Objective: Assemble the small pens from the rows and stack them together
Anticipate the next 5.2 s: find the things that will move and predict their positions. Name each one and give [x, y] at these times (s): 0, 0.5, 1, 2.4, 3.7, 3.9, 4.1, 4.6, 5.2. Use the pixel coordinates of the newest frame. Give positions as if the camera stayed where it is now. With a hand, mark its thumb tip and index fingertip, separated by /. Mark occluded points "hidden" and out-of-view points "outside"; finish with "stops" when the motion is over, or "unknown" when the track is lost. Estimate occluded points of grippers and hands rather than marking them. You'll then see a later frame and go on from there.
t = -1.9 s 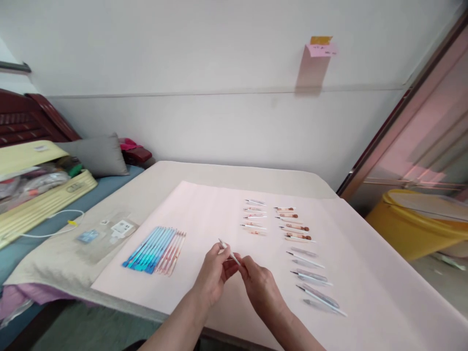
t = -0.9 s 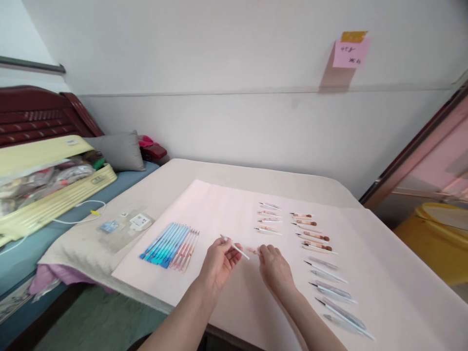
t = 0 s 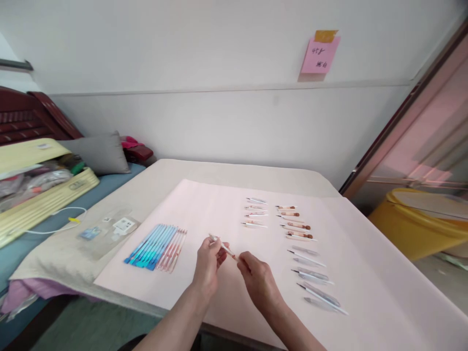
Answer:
right hand: [242, 262]/[242, 270] [239, 260]/[236, 265] [238, 261]/[234, 271] [237, 263]/[237, 275] [236, 264]/[232, 271] [235, 265]/[232, 273] [236, 265]/[231, 269] stops

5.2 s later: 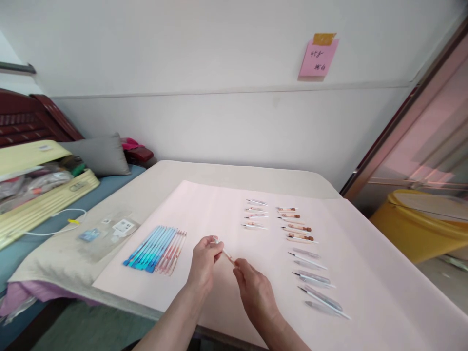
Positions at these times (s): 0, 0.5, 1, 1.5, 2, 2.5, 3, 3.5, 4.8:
peach patterned pen barrel: [230, 259] [232, 258] [233, 258] [232, 262] [221, 262] [184, 255] [187, 243] [181, 255] [181, 255]
white pen refill: [254, 227] [254, 227] [254, 227] [254, 227] [254, 227] [254, 227] [254, 227] [254, 227] [234, 262]
peach patterned pen barrel: [253, 223] [253, 223] [253, 223] [253, 223] [253, 223] [253, 223] [253, 223] [253, 223] [228, 257]
left hand: [224, 241]/[219, 239] [224, 239]/[221, 240] [224, 240]/[222, 238] [225, 243]/[220, 235] [219, 241]/[216, 234] [186, 235]/[186, 233] [181, 250]/[184, 248] [213, 248]/[212, 250] [220, 256]/[222, 255]
right hand: [237, 270]/[234, 270] [236, 263]/[236, 276] [237, 262]/[233, 273] [237, 263]/[231, 273] [239, 260]/[236, 271] [240, 264]/[236, 272] [240, 265]/[238, 271] [252, 253]/[250, 253] [248, 269]/[242, 255]

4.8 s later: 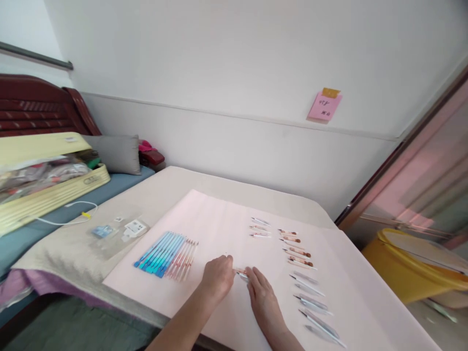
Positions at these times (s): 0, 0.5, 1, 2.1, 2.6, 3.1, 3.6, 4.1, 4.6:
white pen refill: [242, 276] [246, 278] [245, 279] [247, 272] [251, 271] [251, 273] [237, 258] [234, 259] [241, 262]
peach patterned pen barrel: [241, 270] [254, 270] [254, 270] [254, 270] [254, 270] [254, 270] [250, 271] stops
translucent pen tip section: hidden [238, 265] hidden [227, 258] [236, 256] [239, 264] [224, 251] [221, 250] [226, 251]
left hand: [232, 268]/[233, 267] [240, 259]/[241, 260] [248, 285]/[248, 286] [224, 253]/[224, 254] [243, 258]/[241, 262] [248, 264]/[247, 270] [225, 249]/[222, 249] [220, 248]/[217, 248] [232, 250]/[231, 253]
right hand: [254, 285]/[248, 270] [259, 290]/[253, 289] [257, 293]/[251, 290] [263, 290]/[255, 286] [261, 283]/[253, 283] [256, 278]/[252, 281] [260, 278]/[254, 273] [255, 277]/[252, 279] [255, 278]/[251, 280]

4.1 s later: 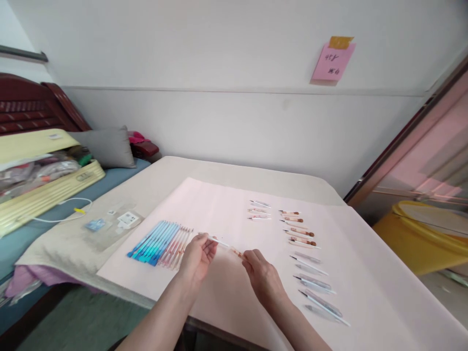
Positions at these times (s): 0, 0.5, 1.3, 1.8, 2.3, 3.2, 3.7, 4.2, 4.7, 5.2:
left hand: [210, 235]/[207, 235] [221, 236]/[220, 239] [226, 239]/[229, 242] [226, 240]/[225, 241] [225, 240]/[223, 234] [224, 237]/[216, 231] stops
right hand: [248, 261]/[244, 263] [247, 262]/[243, 265] [247, 260]/[242, 257] [245, 264]/[238, 260] [245, 264]/[237, 265] [243, 266]/[236, 271] stops

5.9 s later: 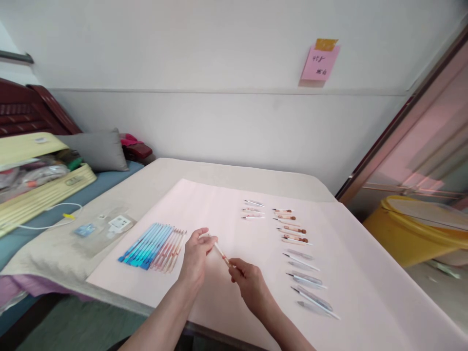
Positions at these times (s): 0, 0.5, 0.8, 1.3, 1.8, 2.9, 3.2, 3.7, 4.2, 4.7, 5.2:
peach patterned pen barrel: [225, 258] [224, 259] [225, 261] [228, 261] [225, 262] [204, 243] [198, 238] [192, 256] [191, 236] [186, 250] [186, 250]
white pen refill: [253, 217] [253, 217] [253, 217] [253, 217] [253, 217] [253, 217] [253, 217] [253, 217] [253, 217] [245, 219] [236, 238]
pink patterned pen barrel: [252, 215] [252, 215] [252, 215] [252, 215] [252, 215] [252, 215] [252, 215] [252, 215] [252, 215] [246, 216] [237, 236]
left hand: [215, 237]/[210, 230] [216, 237]/[210, 231] [216, 238]/[210, 230] [219, 238]/[218, 239] [217, 236]/[219, 240] [203, 247]/[202, 242] [197, 242]/[197, 238] [225, 273]/[225, 265] [200, 248]/[201, 243] [215, 261]/[215, 255] [219, 267]/[220, 261]
right hand: [233, 267]/[227, 273] [233, 268]/[226, 272] [231, 269]/[225, 274] [232, 268]/[232, 277] [230, 271]/[229, 276] [233, 268]/[230, 271] [234, 268]/[230, 271] [232, 263]/[230, 266] [249, 241]/[248, 240] [250, 220]/[249, 219] [240, 240]/[242, 242]

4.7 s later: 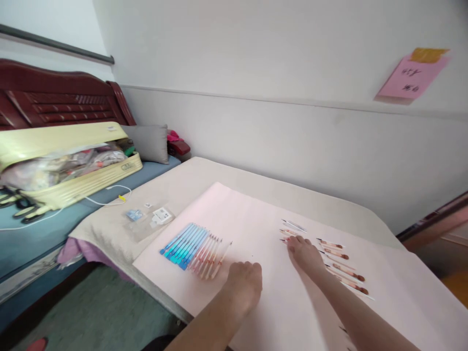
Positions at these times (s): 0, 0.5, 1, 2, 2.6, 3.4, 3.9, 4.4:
white pen refill: [284, 241] [275, 261] [270, 288] [274, 286] [279, 290] [272, 292] [272, 301] [271, 284]
pink patterned pen barrel: [287, 238] [279, 261] [280, 291] [299, 293] stops
translucent pen tip section: hidden hidden hidden [265, 276] [268, 273] [262, 266] [262, 266] [257, 262]
left hand: [259, 285]/[257, 277] [263, 293]/[262, 285] [256, 284]/[255, 279] [272, 285]/[269, 272] [275, 272]/[272, 273] [265, 263]/[264, 265] [266, 263]/[264, 265] [259, 258]/[257, 260]
right hand: [293, 245]/[290, 242] [282, 265]/[283, 267] [286, 305]/[282, 300] [290, 305]/[283, 299] [296, 298]/[292, 301] [293, 305]/[286, 300] [298, 308]/[285, 300] [287, 298]/[283, 302]

